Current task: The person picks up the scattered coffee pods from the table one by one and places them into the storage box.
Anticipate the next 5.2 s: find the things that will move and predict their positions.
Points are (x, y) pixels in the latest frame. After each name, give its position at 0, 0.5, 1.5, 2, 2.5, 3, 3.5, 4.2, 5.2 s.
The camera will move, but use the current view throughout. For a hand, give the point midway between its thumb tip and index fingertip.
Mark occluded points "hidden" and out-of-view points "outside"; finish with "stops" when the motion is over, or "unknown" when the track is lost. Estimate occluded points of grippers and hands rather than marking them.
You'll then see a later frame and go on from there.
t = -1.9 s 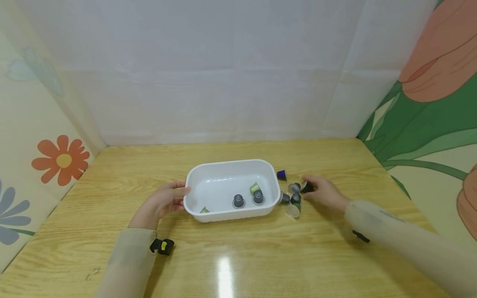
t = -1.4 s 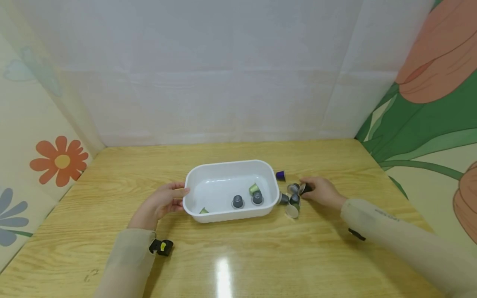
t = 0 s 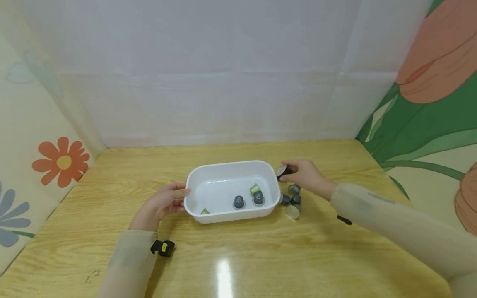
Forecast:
black coffee pod: (284, 171) (275, 168) (252, 172) (242, 174) (243, 193) stops
right hand: (274, 170) (263, 168) (240, 173) (232, 176) (242, 168) (269, 164) (284, 174) (285, 183) (286, 183)

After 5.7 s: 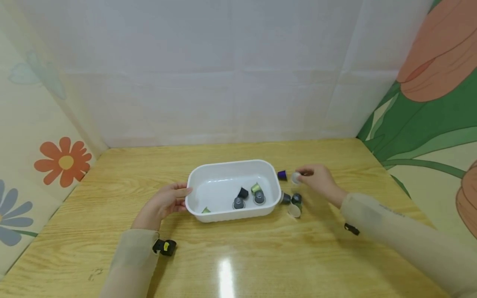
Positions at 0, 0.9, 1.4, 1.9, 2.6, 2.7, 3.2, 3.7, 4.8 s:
gray coffee pod: (297, 177) (279, 166) (266, 165) (251, 165) (233, 173) (233, 174) (230, 195) stops
right hand: (289, 175) (271, 164) (257, 164) (243, 164) (225, 171) (224, 172) (223, 173) (243, 170) (276, 169)

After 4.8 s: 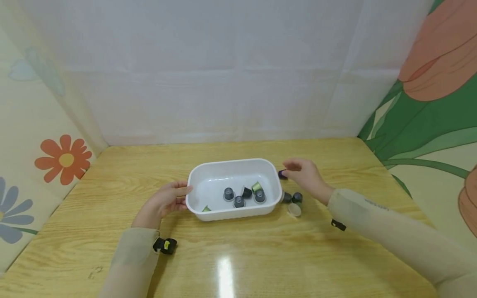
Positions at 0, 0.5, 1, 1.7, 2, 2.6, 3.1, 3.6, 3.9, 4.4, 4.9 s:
purple coffee pod: (282, 175) (282, 175) (282, 175) (283, 173) (283, 174) (285, 167) (284, 160) (275, 155) (268, 156) (260, 157) (249, 162)
right hand: (275, 168) (279, 168) (278, 169) (274, 171) (273, 172) (276, 167) (276, 159) (266, 155) (259, 157) (251, 158) (240, 163)

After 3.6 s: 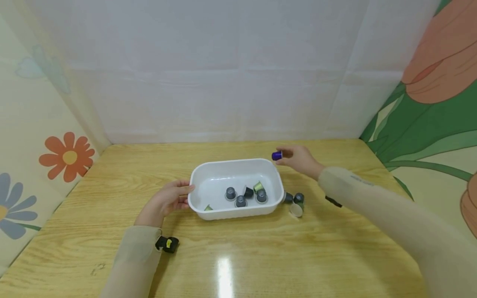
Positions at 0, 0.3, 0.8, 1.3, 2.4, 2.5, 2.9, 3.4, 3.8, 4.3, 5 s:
purple coffee pod: (277, 156) (270, 156) (263, 157) (251, 162) (238, 185) stops
right hand: (268, 156) (261, 157) (254, 158) (242, 163) (230, 169) (232, 168) (252, 165) (275, 172) (281, 179) (275, 191) (271, 196)

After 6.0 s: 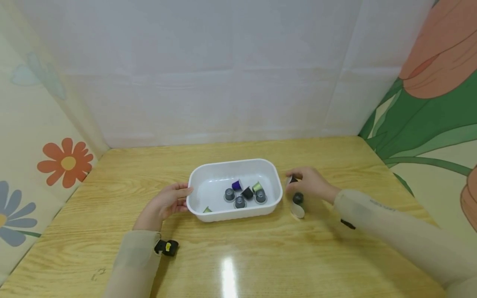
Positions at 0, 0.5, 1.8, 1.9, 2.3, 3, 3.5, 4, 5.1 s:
dark gray coffee pod: (291, 180) (289, 169) (261, 166) (259, 167) (257, 168) (250, 180) stops
right hand: (277, 180) (275, 169) (246, 167) (245, 167) (243, 167) (267, 165) (285, 175) (288, 185) (284, 196)

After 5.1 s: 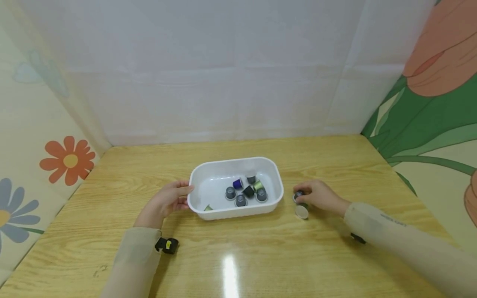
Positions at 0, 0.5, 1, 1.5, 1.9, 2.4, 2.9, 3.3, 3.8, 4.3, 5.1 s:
dark gray coffee pod: (300, 196) (300, 187) (294, 175) (283, 171) (272, 172) (260, 175) (254, 176) (244, 179) (232, 180) (220, 180) (220, 198)
right hand: (285, 195) (287, 185) (281, 174) (270, 170) (260, 172) (247, 174) (240, 176) (232, 179) (218, 179) (207, 179) (208, 175)

